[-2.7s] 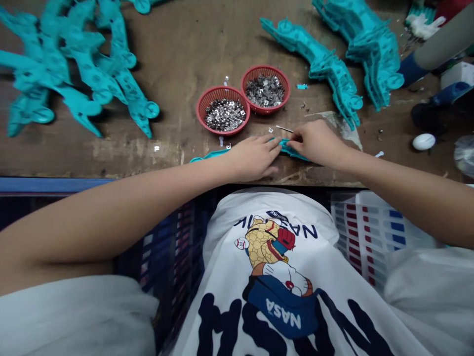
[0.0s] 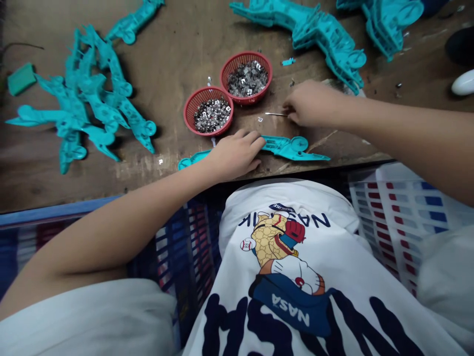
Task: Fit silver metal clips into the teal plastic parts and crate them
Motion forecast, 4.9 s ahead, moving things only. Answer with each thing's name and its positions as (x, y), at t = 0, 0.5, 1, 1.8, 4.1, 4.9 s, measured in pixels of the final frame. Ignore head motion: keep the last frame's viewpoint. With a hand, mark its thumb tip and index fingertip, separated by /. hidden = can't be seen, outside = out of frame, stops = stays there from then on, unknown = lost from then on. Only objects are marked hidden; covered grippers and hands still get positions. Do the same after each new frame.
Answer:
teal plastic part: (124, 101) (124, 101) (124, 101) (124, 101) outside (266, 144)
small screwdriver: (283, 114) (276, 141) (281, 132) hidden hidden (255, 109)
left hand: (255, 159)/(260, 150) (256, 154)/(265, 138) (252, 153)/(263, 130) (256, 151)/(269, 142) (270, 127)/(292, 98) (256, 155)/(268, 147)
right hand: (288, 120)/(284, 121) (283, 141)/(278, 146) (281, 138)/(285, 138) (281, 125)/(271, 113) (240, 132)/(211, 54) (274, 95)/(275, 99)

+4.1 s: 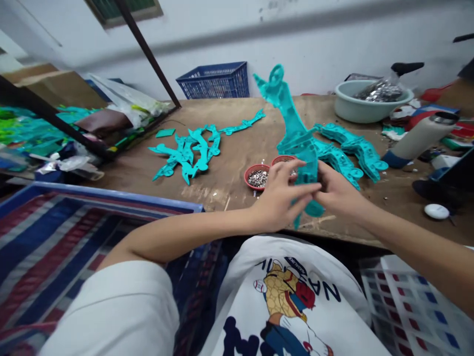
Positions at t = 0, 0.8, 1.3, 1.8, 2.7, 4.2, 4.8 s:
teal plastic part: (302, 148) (290, 203) (291, 207) (290, 207) (290, 207) (285, 207) (291, 204)
left hand: (305, 193)/(318, 184) (283, 210)/(292, 208) (286, 214)/(298, 214) (277, 219)/(296, 217) (276, 220)/(295, 216) (272, 215)/(293, 212) (277, 204)/(293, 209)
right hand: (293, 189)/(287, 159) (303, 178)/(303, 180) (294, 171)/(295, 174) (295, 166)/(291, 166) (294, 170)/(293, 172) (308, 173)/(304, 177) (289, 171)/(286, 173)

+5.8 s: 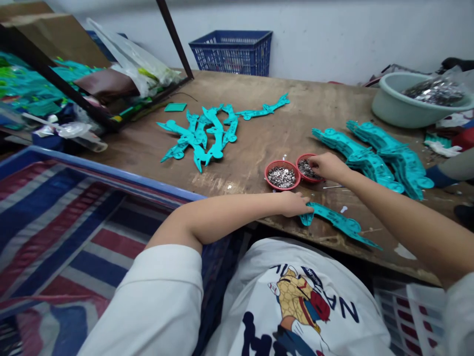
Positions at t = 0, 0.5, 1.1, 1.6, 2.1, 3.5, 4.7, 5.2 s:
right hand: (312, 168)/(309, 169) (310, 168)/(304, 167) (313, 173)/(310, 175) (314, 167)/(311, 167) (343, 199)/(340, 201) (334, 201)/(325, 199) (317, 192)/(309, 186) (315, 210)/(312, 207)

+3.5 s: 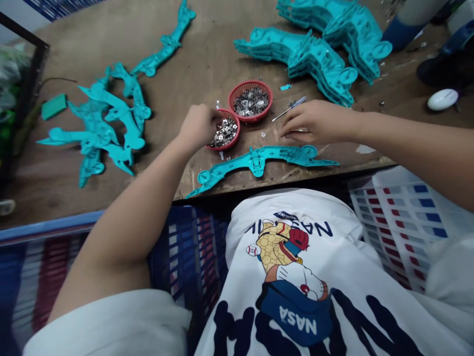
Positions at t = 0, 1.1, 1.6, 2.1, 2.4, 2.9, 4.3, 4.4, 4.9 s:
teal plastic part: (257, 157) (257, 157) (257, 157) (257, 157) (257, 157) (267, 157) stops
small screwdriver: (290, 109) (290, 109) (290, 109) (290, 109) (290, 109) (287, 113) hidden (287, 151) (294, 149)
right hand: (280, 136)/(275, 137) (260, 134)/(252, 131) (271, 154)/(270, 152) (272, 154)/(276, 151) (272, 154)/(275, 154) (297, 108)/(293, 109) unknown

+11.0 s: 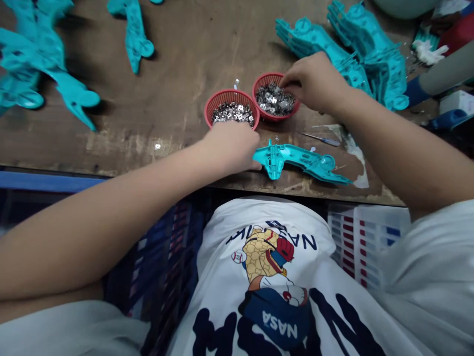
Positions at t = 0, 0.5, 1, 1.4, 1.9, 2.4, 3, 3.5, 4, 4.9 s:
silver metal clip: hidden hidden hidden hidden hidden (290, 129) (295, 128) (302, 122) hidden hidden
left hand: (265, 163)/(253, 152) (235, 122)/(229, 119) (233, 115)/(233, 110) (232, 117)/(231, 110) (274, 125)/(266, 121) (302, 132)/(285, 134) (305, 133)/(298, 130) (294, 127)/(297, 129) (285, 153)/(290, 136) (275, 163)/(287, 143)
right hand: (276, 88)/(275, 90) (313, 150)/(306, 154) (308, 152)/(301, 155) (307, 151)/(299, 151) (303, 153)/(299, 153) (300, 142)/(288, 120) (295, 131)/(279, 129) (302, 124)/(288, 121) unknown

